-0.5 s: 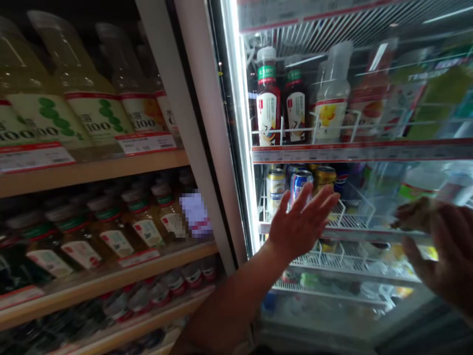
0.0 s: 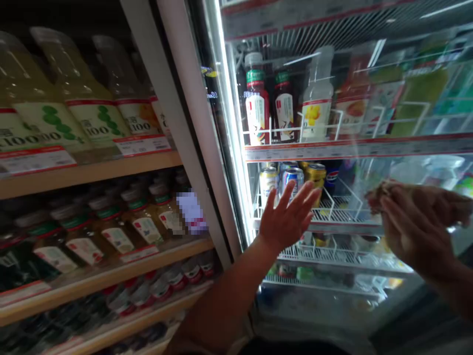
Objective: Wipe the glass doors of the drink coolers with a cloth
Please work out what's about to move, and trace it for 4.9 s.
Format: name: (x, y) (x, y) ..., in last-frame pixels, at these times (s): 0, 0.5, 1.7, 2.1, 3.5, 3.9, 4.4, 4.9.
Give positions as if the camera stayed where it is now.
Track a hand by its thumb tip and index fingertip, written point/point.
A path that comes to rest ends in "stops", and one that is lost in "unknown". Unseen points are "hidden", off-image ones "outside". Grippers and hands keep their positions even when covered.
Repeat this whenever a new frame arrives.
beige patterned cloth: (418, 202) (445, 206) outside outside outside outside outside (456, 221)
left hand: (310, 214)/(318, 191) (310, 213)/(320, 190) (310, 210)/(305, 186) (305, 208)/(301, 186) (305, 208)/(298, 182) (305, 208)/(301, 182) stops
right hand: (382, 209)/(393, 195) (404, 215)/(419, 199) (440, 209)/(430, 190) (450, 212)/(463, 197) outside outside (469, 218)/outside (420, 226)/(431, 219)

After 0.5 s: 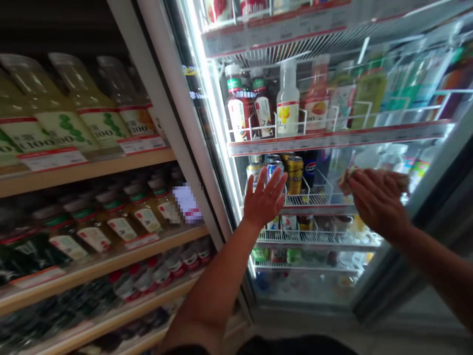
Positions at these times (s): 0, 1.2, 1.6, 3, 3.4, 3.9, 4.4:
beige patterned cloth: (375, 181) (394, 177) (406, 175) (460, 162) (472, 154) (428, 179) (383, 193)
left hand: (283, 196)/(287, 175) (283, 194)/(279, 174) (280, 192)/(276, 174) stops
right hand: (354, 193)/(355, 177) (375, 185)/(364, 170) (382, 187)/(380, 173) (416, 187)/(427, 169) (424, 179)/(442, 158) (396, 190)/(403, 175) (364, 200)/(362, 191)

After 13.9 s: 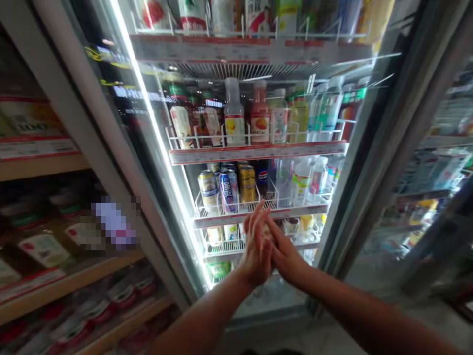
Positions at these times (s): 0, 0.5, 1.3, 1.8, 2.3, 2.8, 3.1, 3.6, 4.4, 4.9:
beige patterned cloth: (262, 235) (322, 192) (286, 198) (292, 219) (273, 212) (270, 219) (247, 190) (241, 179) (260, 189) (246, 178)
left hand: (261, 240)/(262, 211) (218, 194)/(207, 172) (260, 214)/(267, 199) (281, 220)/(297, 208) (282, 221)/(286, 209) (272, 226)/(276, 212) (260, 203)/(260, 187) (248, 195)/(249, 177) (260, 203)/(273, 186) (254, 197)/(262, 180)
right hand: (266, 238)/(264, 212) (317, 202)/(321, 188) (288, 208)/(292, 191) (321, 202)/(326, 187) (320, 203)/(324, 187) (320, 203)/(325, 187) (320, 203)/(321, 187) (320, 203)/(323, 187) stops

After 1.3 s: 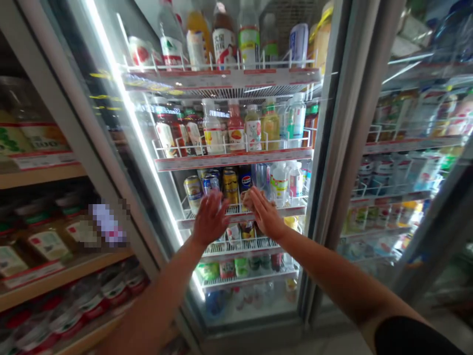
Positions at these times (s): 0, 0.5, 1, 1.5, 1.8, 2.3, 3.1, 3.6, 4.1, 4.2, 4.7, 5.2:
beige patterned cloth: (251, 200) (260, 219) (243, 213) (241, 220) (214, 193) (210, 183) (228, 192) (216, 183) (221, 185) (240, 193) (240, 203) (238, 207)
left hand: (229, 214)/(230, 201) (251, 220)/(263, 208) (252, 221)/(255, 210) (246, 226)/(245, 213) (229, 205)/(224, 190) (218, 197)/(214, 181) (230, 205)/(237, 189) (225, 200)/(228, 184) (229, 201)/(235, 184) (240, 208)/(250, 193) (237, 213)/(243, 198) (234, 215)/(242, 200)
right hand: (256, 209)/(253, 193) (291, 204)/(291, 190) stops

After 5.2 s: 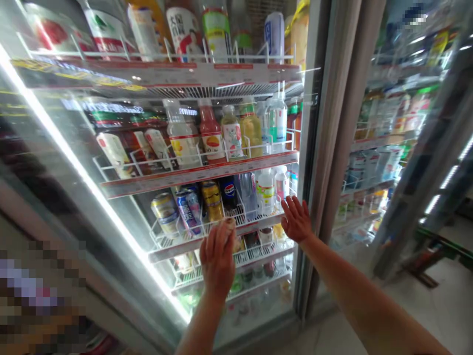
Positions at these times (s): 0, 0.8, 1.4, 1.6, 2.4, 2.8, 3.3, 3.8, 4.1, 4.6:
beige patterned cloth: (225, 232) (205, 226) (226, 243) (186, 227) (213, 239) (213, 244) (188, 243) (170, 234) (213, 250) (215, 238)
left hand: (222, 241)/(230, 223) (212, 240)/(216, 223) (217, 251)/(231, 239) (200, 239)/(202, 226) (210, 250)/(213, 238) (211, 251)/(218, 237) (191, 256)/(194, 238) (183, 252)/(179, 233) (210, 259)/(211, 242) (213, 249)/(214, 231)

